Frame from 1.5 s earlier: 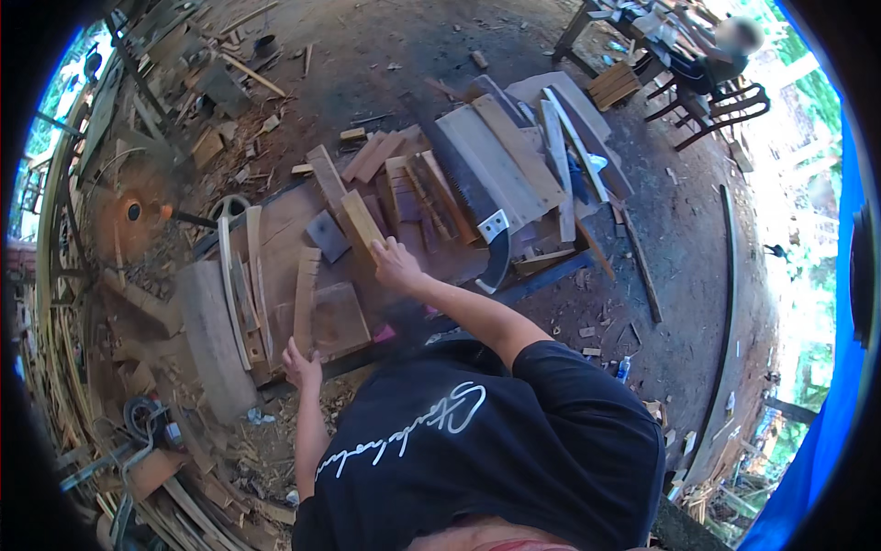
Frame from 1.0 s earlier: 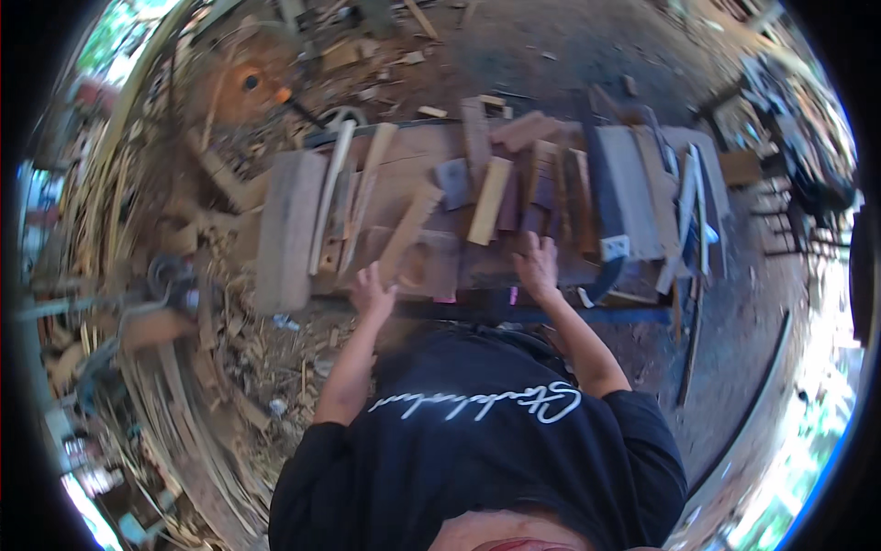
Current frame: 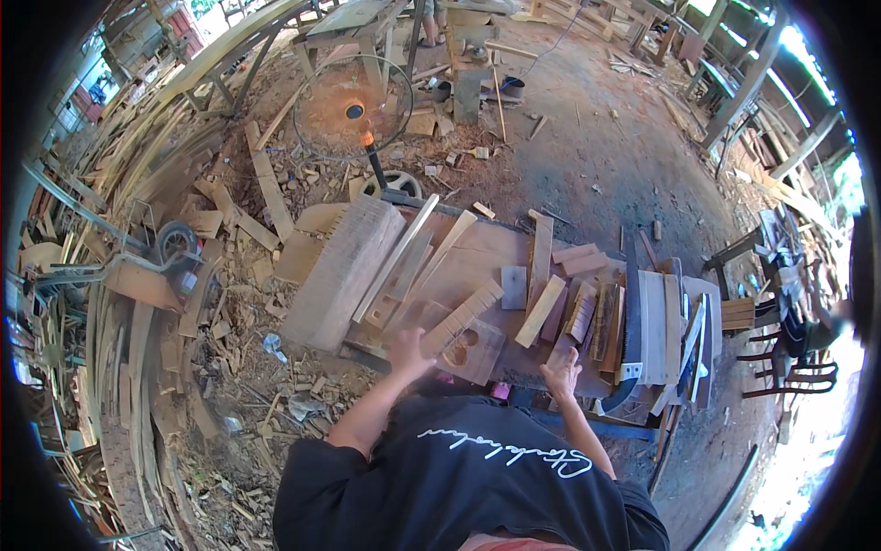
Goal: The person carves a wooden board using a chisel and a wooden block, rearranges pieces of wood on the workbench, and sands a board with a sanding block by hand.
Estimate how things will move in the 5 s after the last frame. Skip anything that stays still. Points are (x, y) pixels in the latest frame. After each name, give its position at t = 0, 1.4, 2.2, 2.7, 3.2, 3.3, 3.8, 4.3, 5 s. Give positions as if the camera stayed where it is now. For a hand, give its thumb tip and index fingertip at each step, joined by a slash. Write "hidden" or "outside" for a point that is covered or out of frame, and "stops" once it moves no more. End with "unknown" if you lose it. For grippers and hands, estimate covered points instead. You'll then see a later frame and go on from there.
long wooden piece with mortise slot: (575, 322) (578, 342) (561, 342) (557, 335) stops
hand saw with curved black handle: (632, 320) (632, 320) (632, 320) (632, 320) (713, 337) (715, 341) (702, 345) (709, 344) (709, 344)
left hand: (433, 362)/(422, 332) (456, 318)/(457, 317) (551, 349)/(546, 347) (524, 359)/(518, 356) (513, 361)/(506, 359) (508, 361)/(501, 360) (499, 367)/(491, 363) (505, 372)/(499, 367) (517, 376)/(511, 371)
right hand: (544, 368)/(575, 347) (581, 390)/(573, 379) (581, 381)/(609, 364) (615, 383)/(605, 386) (701, 390)/(691, 390) (708, 389)/(699, 389) (687, 394)/(692, 400) (666, 347)/(668, 339) (658, 343)/(659, 345)

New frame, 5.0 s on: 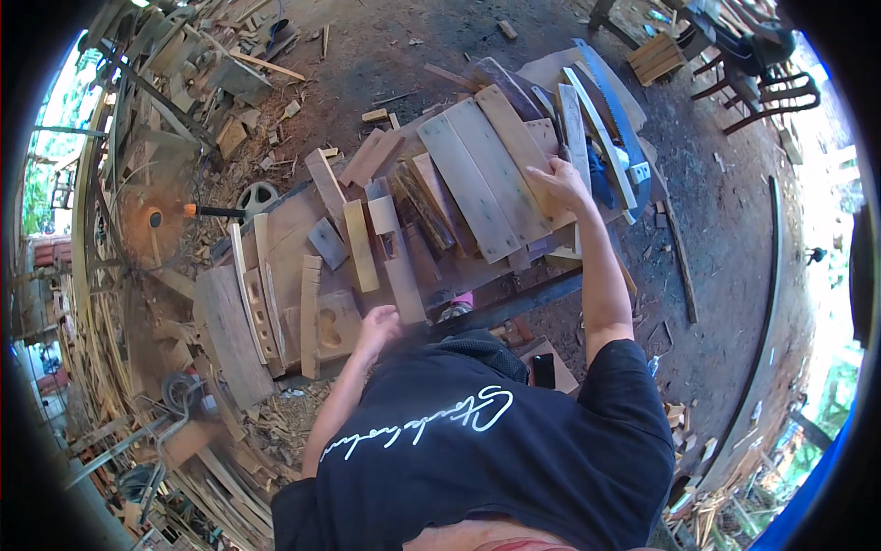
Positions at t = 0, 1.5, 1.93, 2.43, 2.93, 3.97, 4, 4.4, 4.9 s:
large grey plank stool: (496, 172) (340, 286) (322, 302) (319, 301) (326, 300) (311, 297) (310, 297) (312, 300) (324, 292)
short wood block with square holes: hidden (540, 190) (540, 190) (540, 190) (463, 184) hidden hidden hidden hidden
small light wooden stool: (542, 138) (542, 138) (542, 138) (542, 138) (542, 138) (443, 148) (436, 152) (449, 161) (456, 157)
left hand: (396, 314)/(394, 308) (295, 310)/(315, 293) (279, 332)/(295, 321) (278, 331)/(293, 319) (281, 325)/(300, 308) (276, 327)/(293, 315) (275, 327)/(292, 316) (275, 330)/(289, 321) (282, 316)/(300, 311)
right hand: (532, 169)/(542, 166) (457, 257)/(462, 252) (479, 252)/(491, 221) (527, 212)/(558, 194) (460, 224)/(477, 188) (479, 170)/(475, 173) (469, 173)/(465, 175) (470, 179)/(467, 182) (492, 186)/(482, 192)

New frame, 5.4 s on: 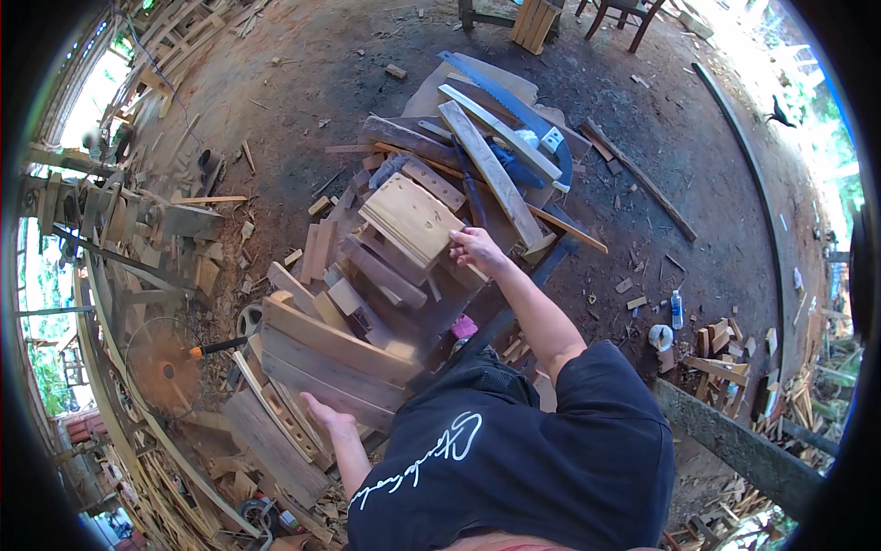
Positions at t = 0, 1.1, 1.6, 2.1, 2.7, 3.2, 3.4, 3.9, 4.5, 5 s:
curved wooden strip with saw cuts: (253, 424) (253, 424) (253, 424) (253, 424) (281, 455) (268, 455) (273, 447) (273, 440) (282, 427) (297, 413)
long wooden piece with mortise slot: (363, 318) (363, 318) (363, 318) (363, 318) (378, 306) (388, 297) (373, 299) (353, 325) stops
yellowish rectangular wood block: (332, 314) (332, 314) (332, 314) (332, 314) (332, 314) (332, 314) (332, 314) (343, 324) (329, 330) (326, 335)
large grey plank stool: (337, 365) (454, 185) (468, 190) (444, 200) stops
left hand: (300, 393)/(314, 383) (439, 222)/(427, 223) (430, 319)/(439, 319) (379, 402)/(372, 400) (364, 413)/(336, 411) (352, 416)/(326, 417) (357, 413)/(331, 413) (357, 416)/(329, 416) stops
right hand: (448, 231)/(448, 237) (496, 182)/(502, 184) (498, 182)/(507, 159) (403, 318)/(392, 300) (416, 341)/(400, 309) (417, 322)/(417, 308) (403, 317)/(400, 295) (371, 345)/(353, 325) (359, 342)/(343, 318) (399, 294)/(402, 264)

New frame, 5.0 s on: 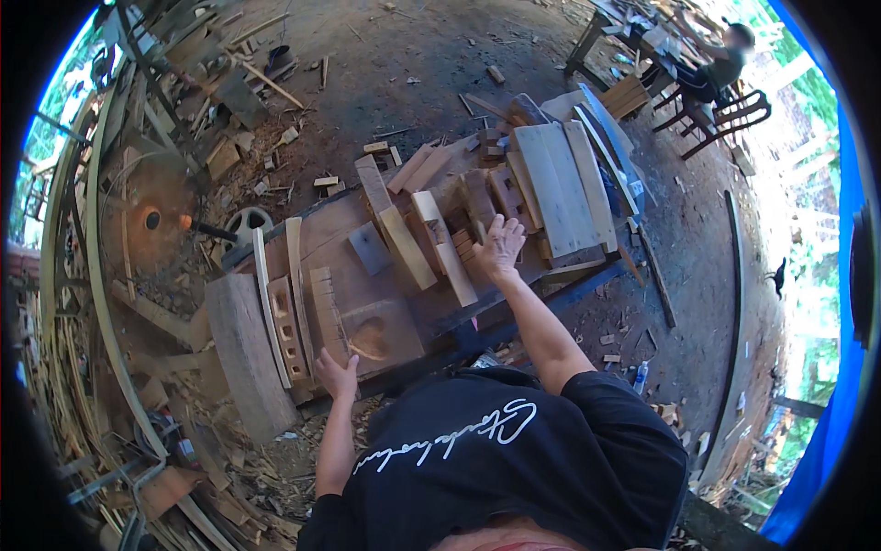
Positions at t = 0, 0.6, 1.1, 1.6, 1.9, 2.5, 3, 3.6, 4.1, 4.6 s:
curved wooden strip with saw cuts: (329, 317) (324, 319) (355, 301) (356, 302) (360, 301) (364, 330) stops
dark brown wooden bar: (480, 202) (467, 206) (465, 212) (464, 217) (476, 215) hidden hidden hidden hidden hidden
left hand: (354, 359)/(321, 349) (349, 362)/(314, 351) (368, 348)/(337, 334) (370, 351)/(337, 334) (386, 350)/(361, 331) (357, 384)/(355, 382) (379, 424)/(387, 426) (403, 451)/(414, 448) (441, 459)/(438, 456) (423, 489)/(425, 485)
right hand: (478, 245)/(499, 219) (454, 252)/(463, 221) (461, 254)/(461, 226) (467, 273)/(463, 236) (486, 291)/(485, 263) (443, 335)/(439, 318) (389, 326)/(380, 313) (354, 352)/(343, 349) (376, 391)/(369, 382) (383, 388)/(382, 378)

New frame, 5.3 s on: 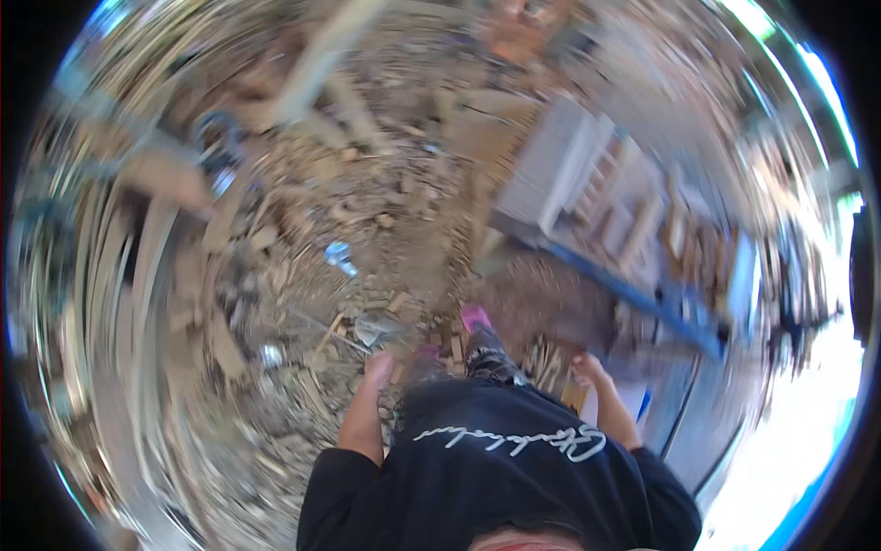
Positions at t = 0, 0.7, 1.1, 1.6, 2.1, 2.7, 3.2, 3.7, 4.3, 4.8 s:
left hand: (388, 355)/(391, 356) (410, 341)/(404, 345) (418, 373)/(414, 373) (431, 379)/(425, 379) (594, 468)/(594, 459) (626, 508)/(630, 494) (650, 504)/(655, 488) (684, 504)/(685, 488) (739, 447)/(739, 433) (751, 411)/(748, 399)
right hand: (563, 360)/(565, 362) (451, 490)/(448, 492) (411, 512)/(406, 515) (380, 512)/(373, 511) outside unknown

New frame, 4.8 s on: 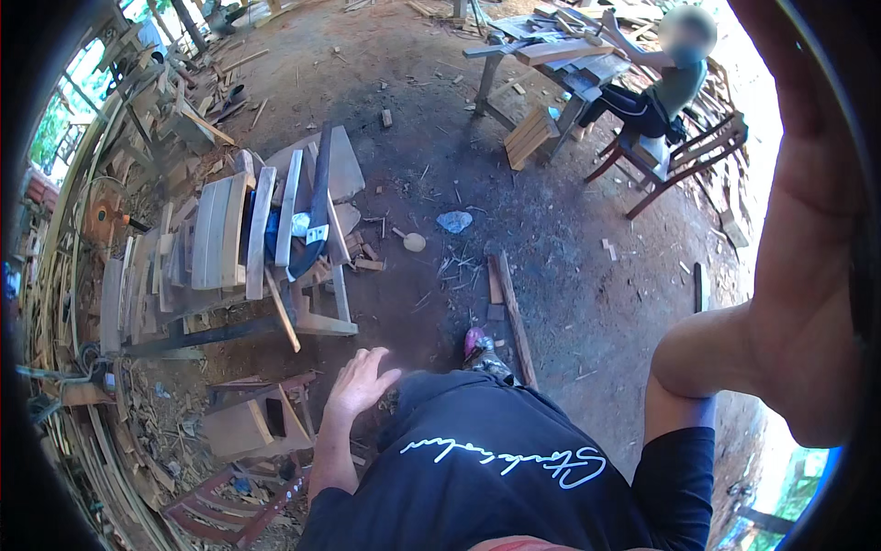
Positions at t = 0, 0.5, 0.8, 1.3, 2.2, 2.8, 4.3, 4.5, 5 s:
left hand: (396, 372)/(382, 351) (408, 301)/(390, 292) (388, 215)/(373, 214) (371, 129)/(358, 139) (328, 48)/(320, 55) (335, 32)/(332, 37) (363, 12)/(362, 14) (372, 3)/(371, 6) outside

